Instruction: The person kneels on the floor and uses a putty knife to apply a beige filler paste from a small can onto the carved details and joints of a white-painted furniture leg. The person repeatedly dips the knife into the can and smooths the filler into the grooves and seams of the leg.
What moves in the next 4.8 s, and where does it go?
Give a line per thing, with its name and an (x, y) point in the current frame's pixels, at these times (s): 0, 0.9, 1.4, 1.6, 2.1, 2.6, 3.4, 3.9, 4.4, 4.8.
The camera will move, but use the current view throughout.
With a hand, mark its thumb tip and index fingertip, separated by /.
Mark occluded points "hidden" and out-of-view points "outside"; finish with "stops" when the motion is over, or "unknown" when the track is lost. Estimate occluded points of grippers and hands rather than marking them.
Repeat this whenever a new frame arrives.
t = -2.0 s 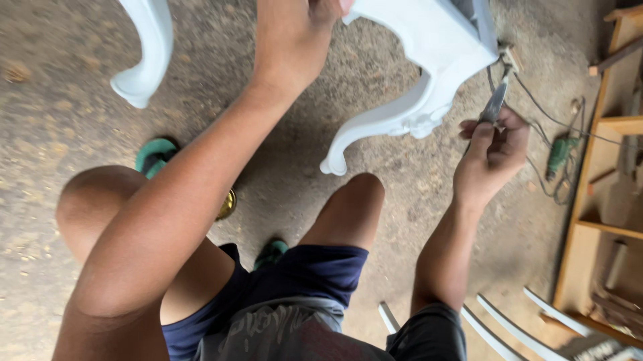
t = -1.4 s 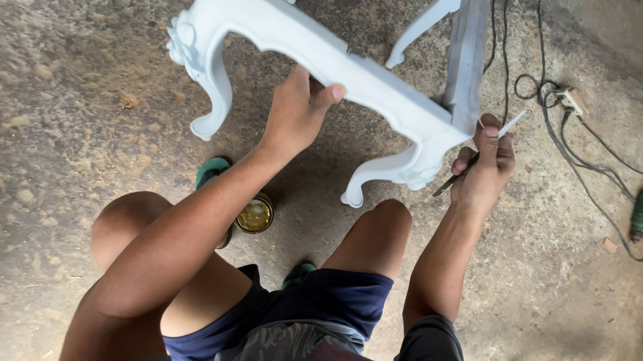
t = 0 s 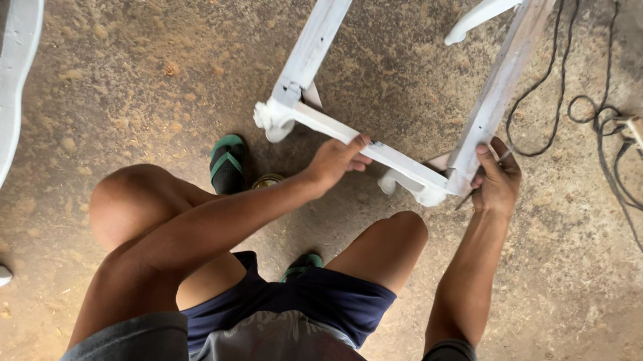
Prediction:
white carved furniture frame: (387, 152) (401, 185) stops
knife with dark handle: (484, 178) (340, 233) (335, 221) (329, 223) (305, 212) (317, 221) (297, 194) (298, 185) stops
round gold can lid: (267, 185) (267, 185) (278, 186) (276, 183) (231, 153) (230, 161) (247, 164) (239, 163) stops
left hand: (362, 140)/(367, 150) (324, 188)/(319, 165) (284, 209)/(293, 174) (290, 210)/(302, 178) (286, 181)/(265, 147) (283, 179)/(262, 147) (278, 179)/(272, 156) (281, 180)/(271, 167) stops
right hand: (477, 145)/(487, 138) (341, 239)/(337, 215) (333, 234)/(336, 213) (330, 235)/(332, 215) (310, 228)/(306, 214) (323, 232)/(323, 223) (300, 201)/(301, 192) (300, 192)/(302, 184) (299, 188)/(298, 181) (299, 187)/(299, 183)

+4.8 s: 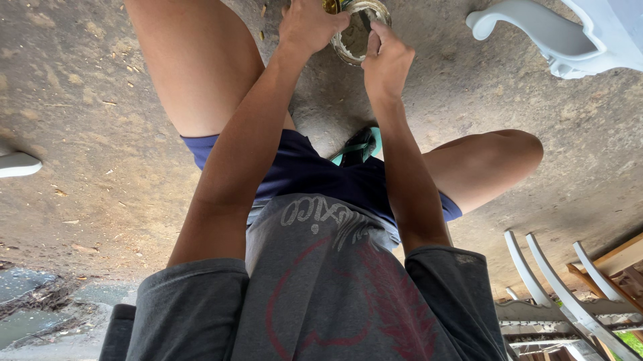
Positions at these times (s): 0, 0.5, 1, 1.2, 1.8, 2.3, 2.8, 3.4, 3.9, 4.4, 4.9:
knife with dark handle: (368, 22) (398, 62) (433, 75) (439, 75) (402, 58) (388, 34) (385, 29) (404, 46) (438, 80) (460, 69) (472, 79)
small can of filler: (360, 32) (360, 32) (360, 32) (363, 35) (373, 35) (375, 34) (373, 34) (373, 32) (366, 34) (374, 29) (374, 29)
round gold can lid: (328, 5) (324, 2) outside (317, 10) (328, 26) (334, 27) (333, 28) (331, 24) (326, 24) (359, 34) (371, 30)
left hand: (349, 19)/outside (346, 19)/outside (340, 22)/outside (326, 38)/outside (351, 50)/(339, 5) (357, 49)/(344, 6) (354, 52)/(342, 7) (353, 47)/(342, 4) (335, 47)/(327, 3) (349, 65)/(375, 18) (365, 54)/outside
right hand: (373, 29)/(371, 20) (417, 76)/(418, 67) (443, 99)/(449, 86) (453, 98)/(459, 86) (412, 67)/(414, 57) (385, 41)/(388, 30) (384, 31)/(386, 22) (429, 50)/(425, 44) (478, 95)/(470, 85) (456, 108)/(468, 84) (468, 109)/(471, 95)

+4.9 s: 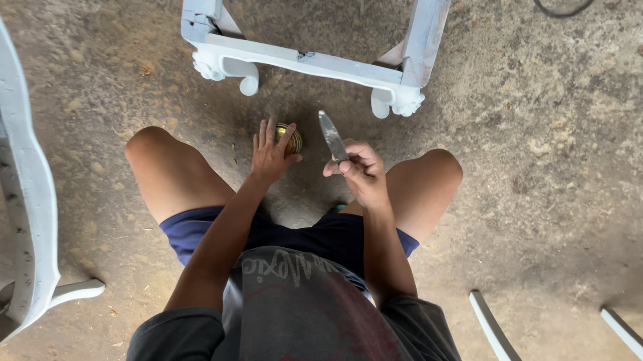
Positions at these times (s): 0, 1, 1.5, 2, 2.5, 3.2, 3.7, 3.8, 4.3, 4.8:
white carved furniture frame: (306, 62) outside outside outside outside outside outside outside outside outside
knife with dark handle: (335, 142) (410, 122) (473, 58) outside outside outside outside outside outside outside
left hand: (304, 157)/(296, 119) outside outside outside outside outside outside outside outside outside
right hand: (345, 162)/(342, 152) (403, 140)/(396, 132) (465, 77)/(468, 65) (486, 13)/outside outside outside outside outside outside outside

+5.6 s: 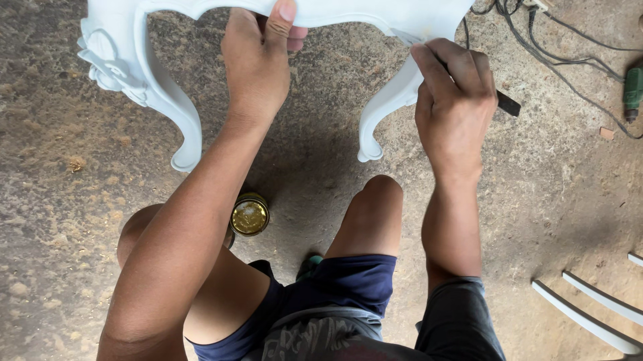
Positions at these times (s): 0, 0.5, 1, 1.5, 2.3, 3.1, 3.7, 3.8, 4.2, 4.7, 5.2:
white carved furniture frame: (301, 8) (301, 6) outside outside outside outside outside stops
knife with dark handle: (437, 58) (441, 58) (388, 56) (375, 64) (366, 59) (372, 60) (371, 61) (378, 59) (365, 59) (355, 59) (356, 59)
left hand: (286, 8)/(287, 18) (287, 8)/(287, 18) (284, 6)/(280, 19) (278, 7)/(276, 18) (274, 6)/(276, 19) (275, 6)/(277, 20) (274, 5)/(276, 21) (274, 5)/(275, 20) (271, 7)/(272, 24) (271, 4)/(275, 28) (270, 3)/(274, 30)
right hand: (441, 77)/(420, 55) (443, 72)/(422, 51) (391, 95)/(393, 65) (374, 104)/(380, 68) (354, 94)/(372, 64) (359, 93)/(378, 62) (365, 99)/(381, 64) (366, 101)/(381, 64) (353, 92)/(369, 61) (345, 78)/(362, 57) (344, 88)/(361, 57)

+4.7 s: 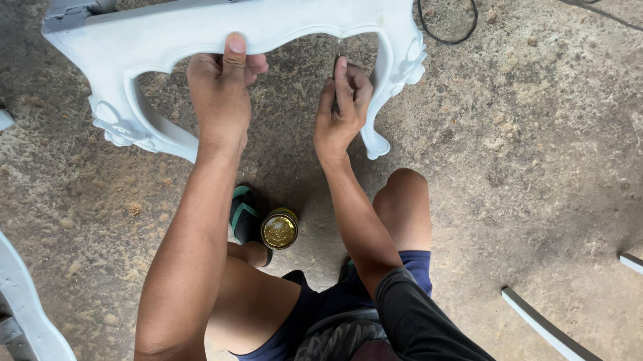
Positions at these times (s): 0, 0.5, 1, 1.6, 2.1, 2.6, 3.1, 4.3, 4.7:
white carved furniture frame: (239, 23) (238, 23) (243, 26) (393, 53) outside outside outside outside (227, 20)
knife with dark handle: (337, 62) (335, 62) (404, 122) (429, 73) (426, 39) (411, 33) (439, 46) (230, 73) (196, 69)
left hand: (238, 37)/(252, 56) (236, 37)/(252, 58) (238, 37)/(252, 53) (245, 43)/(253, 55) (202, 86)/(197, 78) (147, 110)/(121, 102) (184, 126)/(168, 113) (237, 121)/(197, 98) (230, 138)/(179, 107)
right hand: (333, 82)/(341, 59) (333, 92)/(338, 60) (397, 129)/(402, 118) (401, 73)/(421, 50) (393, 44)/(421, 10) (388, 39)/(405, 7) (412, 51)/(429, 29) (245, 82)/(229, 69) (222, 91)/(189, 72)

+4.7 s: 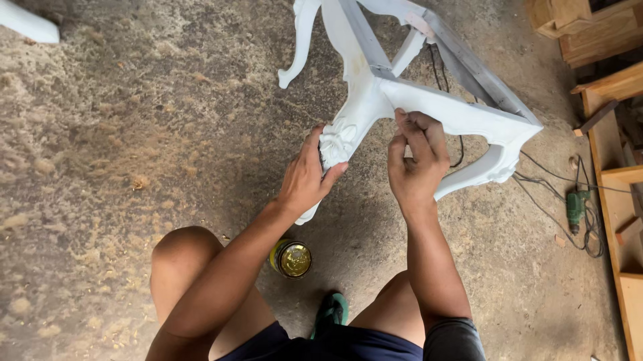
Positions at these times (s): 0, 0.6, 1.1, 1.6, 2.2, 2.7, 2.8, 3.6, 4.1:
knife with dark handle: (398, 112) (399, 111) (411, 121) (414, 117) (418, 121) (421, 125) (421, 122) (423, 114) (414, 103)
right hand: (401, 133)/(397, 112) (392, 128)/(390, 107) (403, 131)/(394, 104) (407, 127)/(400, 102) (408, 131)/(399, 104) (407, 133)/(398, 107) (406, 133)/(397, 106) (417, 125)/(405, 100) (424, 122)/(407, 98)

